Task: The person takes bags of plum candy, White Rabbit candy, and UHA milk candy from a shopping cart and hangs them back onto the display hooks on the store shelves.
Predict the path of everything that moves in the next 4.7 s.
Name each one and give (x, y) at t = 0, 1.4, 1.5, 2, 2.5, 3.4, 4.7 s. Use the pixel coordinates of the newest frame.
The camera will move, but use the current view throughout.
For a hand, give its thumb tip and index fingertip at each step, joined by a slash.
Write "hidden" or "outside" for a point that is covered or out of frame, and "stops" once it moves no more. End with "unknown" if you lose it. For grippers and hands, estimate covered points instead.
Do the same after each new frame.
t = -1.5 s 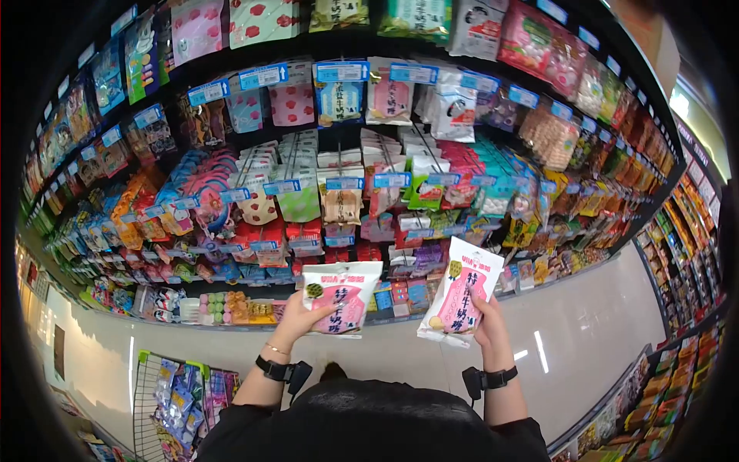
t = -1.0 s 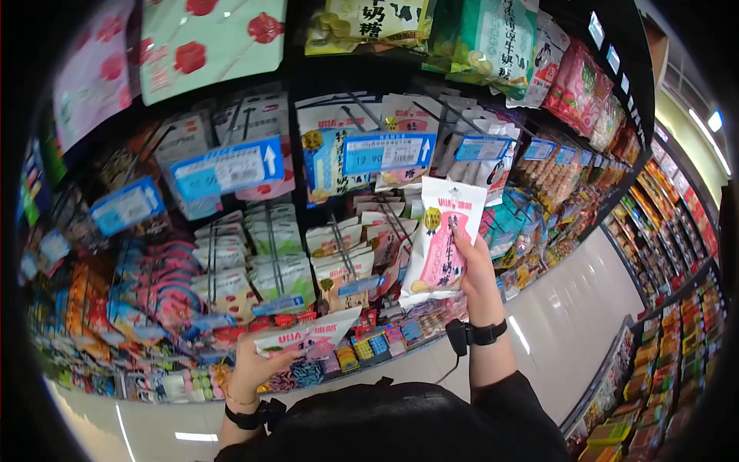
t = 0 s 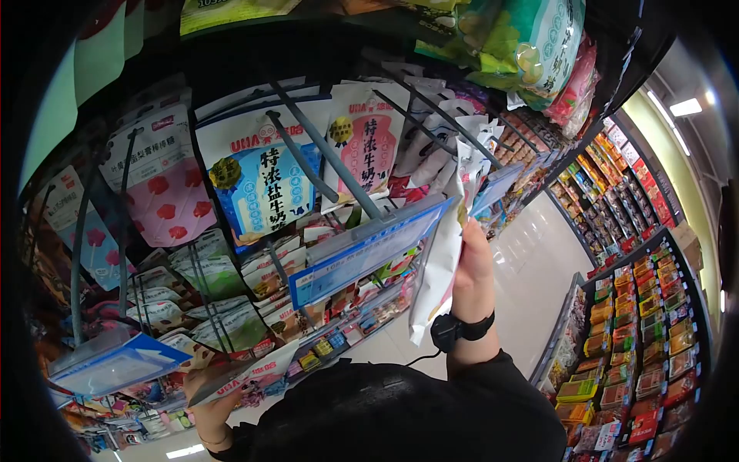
pink and white UHA milk candy bag: (448, 237) (377, 167) stops
pink and white UHA milk candy bag: (248, 379) (248, 399) (254, 398) (420, 348) (493, 276) (412, 186) (431, 177)
left hand: (243, 390)/(226, 371) (238, 406)/(209, 380) (246, 406)/(220, 381) (377, 357)/(363, 339) (456, 295)/(445, 279) (435, 178)/(394, 147) (448, 172)/(421, 158)
right hand: (466, 218)/(445, 199) (409, 214)/(422, 206) (422, 237)/(432, 230) (480, 290)/(483, 271) (488, 281)/(476, 264) (475, 178)/(463, 171) (468, 187)/(461, 179)

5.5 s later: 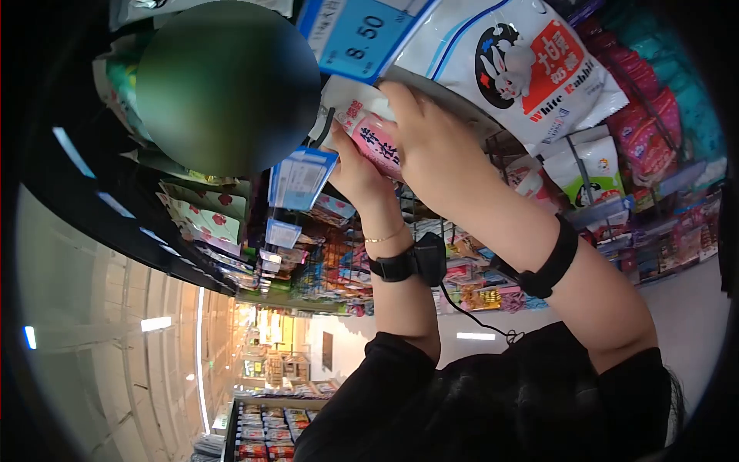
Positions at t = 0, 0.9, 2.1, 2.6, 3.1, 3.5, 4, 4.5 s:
pink and white UHA milk candy bag: (372, 136) (403, 107) stops
pink and white UHA milk candy bag: hidden hidden hidden hidden hidden (372, 447) (382, 446) (479, 415)
left hand: (330, 124)/(346, 110) (426, 373)/(425, 362) outside outside outside outside outside/(369, 460) (451, 436)/(451, 419)
right hand: (390, 132)/(389, 96) (560, 338)/(549, 326) (341, 453)/(344, 450) (419, 433)/(422, 430) (424, 424)/(426, 422) (353, 450)/(356, 443) outside/(382, 455) (456, 433)/(460, 418)

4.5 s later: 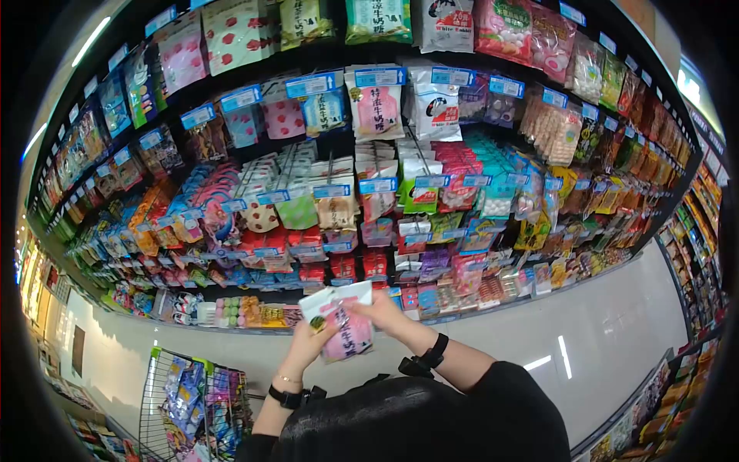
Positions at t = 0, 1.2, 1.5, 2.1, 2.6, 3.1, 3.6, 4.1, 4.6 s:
pink and white UHA milk candy bag: (342, 322) (381, 111) (381, 113) (382, 107) (391, 110) (377, 114) stops
left hand: (333, 325)/(328, 307) (298, 179)/(303, 172) (290, 168)/(294, 161) (284, 170)/(288, 165) (280, 172)/(285, 167) (280, 194)/(282, 189) (255, 316)/(251, 308) (207, 459)/(198, 455) outside
right hand: (346, 307)/(342, 300) (400, 88)/(402, 79) (399, 87)/(403, 81) (395, 90)/(393, 91) (400, 93)/(410, 94) (410, 140)/(416, 127) (367, 230)/(365, 222) (261, 312)/(257, 308) (165, 404)/(166, 407)

